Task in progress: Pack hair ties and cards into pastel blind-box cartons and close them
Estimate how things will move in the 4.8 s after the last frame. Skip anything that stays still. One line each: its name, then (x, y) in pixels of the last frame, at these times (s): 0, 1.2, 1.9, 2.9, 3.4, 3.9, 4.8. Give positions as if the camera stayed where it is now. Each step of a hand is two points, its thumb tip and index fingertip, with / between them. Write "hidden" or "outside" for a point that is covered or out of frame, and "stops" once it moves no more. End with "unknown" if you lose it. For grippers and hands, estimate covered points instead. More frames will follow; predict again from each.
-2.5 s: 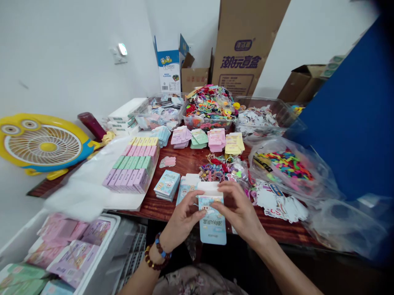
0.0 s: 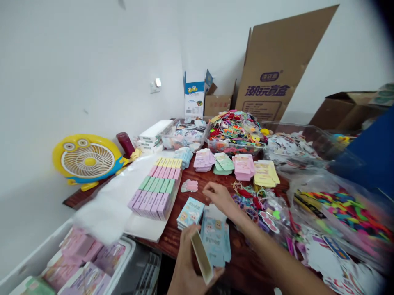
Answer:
light blue blind-box carton: hidden (248, 249) (252, 247) (293, 269) (294, 271) (293, 277) (294, 278)
pink die-cut card: (191, 185) (268, 235) (267, 238) hidden hidden hidden hidden
right hand: (202, 196)/(205, 198) (279, 234)/(282, 241) (281, 253)/(275, 257) (375, 269)/(374, 276) (355, 244)/(339, 243) (355, 217)/(361, 228) (366, 228)/(371, 234)

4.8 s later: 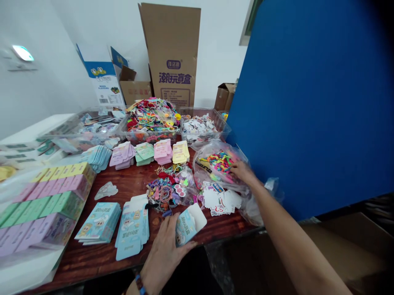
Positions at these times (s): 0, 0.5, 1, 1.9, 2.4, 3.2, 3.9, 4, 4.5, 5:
light blue blind-box carton: (189, 225) (190, 220) (187, 225) (176, 233) (182, 236) (178, 228) (179, 224) (177, 223) (165, 224) (157, 222)
small printed sticker: hidden hidden hidden hidden hidden (207, 191) (184, 216) hidden hidden hidden
left hand: (189, 239)/(181, 213) (189, 233)/(183, 210) (190, 242)/(179, 219) (178, 248)/(167, 227) (184, 249)/(174, 225) (178, 243)/(168, 220) (185, 237)/(173, 216) (183, 235)/(169, 215) (178, 232)/(159, 211) (172, 229)/(151, 212)
right hand: (229, 170)/(231, 173) (228, 164)/(234, 168) (195, 216)/(196, 222) (203, 198)/(201, 198) (190, 228)/(189, 235) (204, 190)/(207, 191) (189, 218)/(188, 226) (187, 217)/(184, 224) (174, 228)/(168, 211) (163, 225)/(158, 217)

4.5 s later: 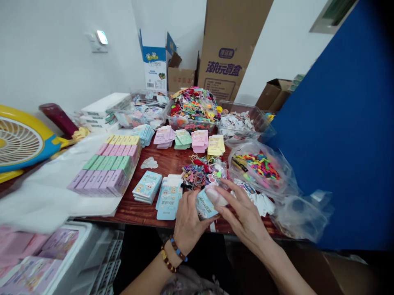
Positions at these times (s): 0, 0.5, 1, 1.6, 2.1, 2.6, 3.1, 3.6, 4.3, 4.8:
light blue blind-box carton: (207, 202) (200, 198) (200, 198) (209, 226) (208, 227) (207, 230) (206, 231) (192, 219) (152, 181) (146, 180)
left hand: (217, 213)/(201, 191) (211, 209)/(194, 190) (213, 211)/(193, 190) (204, 219)/(203, 207) (205, 220)/(197, 207) (205, 223)/(198, 207) (203, 221)/(203, 208) (192, 224)/(186, 200) (157, 190)/(147, 172) (148, 181)/(137, 169)
right hand: (219, 208)/(214, 192) (209, 203)/(201, 195) (212, 211)/(210, 195) (215, 213)/(213, 212) (214, 202)/(211, 209) (211, 212)/(201, 207) (216, 218)/(205, 212) (200, 207)/(197, 208) (181, 190)/(179, 191) (169, 198)/(172, 186)

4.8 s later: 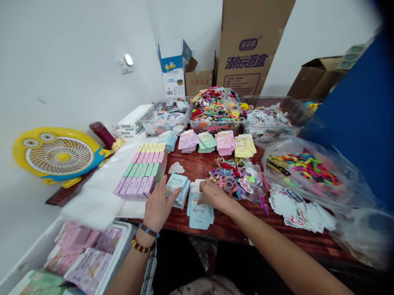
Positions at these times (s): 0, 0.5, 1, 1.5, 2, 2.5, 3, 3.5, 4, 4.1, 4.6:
light blue blind-box carton: (199, 206) (208, 211) (230, 227) (251, 234) (256, 245) (253, 252) (253, 252) (251, 252) (235, 239) (221, 242) (187, 218)
left hand: (179, 187)/(168, 175) (211, 207)/(207, 195) (234, 212)/(228, 206) (239, 222)/(236, 207) (248, 235)/(245, 221) (244, 233)/(236, 220) (244, 234)/(239, 214) (245, 234)/(246, 223) (240, 259)/(222, 209) (233, 254)/(212, 210) (197, 228)/(182, 210)
right hand: (199, 204)/(200, 191) (210, 197)/(213, 196) (234, 208)/(241, 213) (253, 216)/(255, 203) (261, 219)/(253, 209) (260, 220)/(255, 225) (260, 228)/(240, 223) (262, 234)/(247, 226) (241, 224)/(242, 231) (225, 227)/(229, 235) (213, 199)/(209, 193)

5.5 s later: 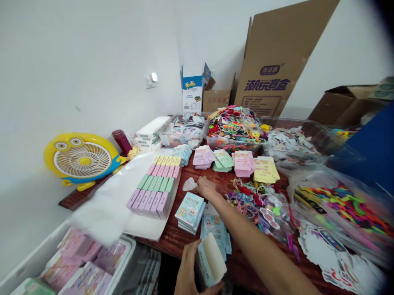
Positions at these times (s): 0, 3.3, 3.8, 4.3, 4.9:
light blue blind-box carton: (210, 261) hidden hidden (179, 272) (187, 266)
white cloud-shaped card: hidden hidden hidden (217, 261) (196, 255)

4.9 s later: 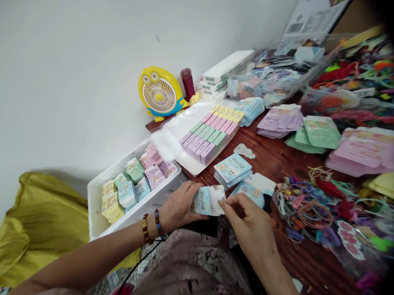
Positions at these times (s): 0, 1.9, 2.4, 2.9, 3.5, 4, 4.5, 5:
light blue blind-box carton: (207, 201) hidden hidden hidden outside outside outside (312, 256)

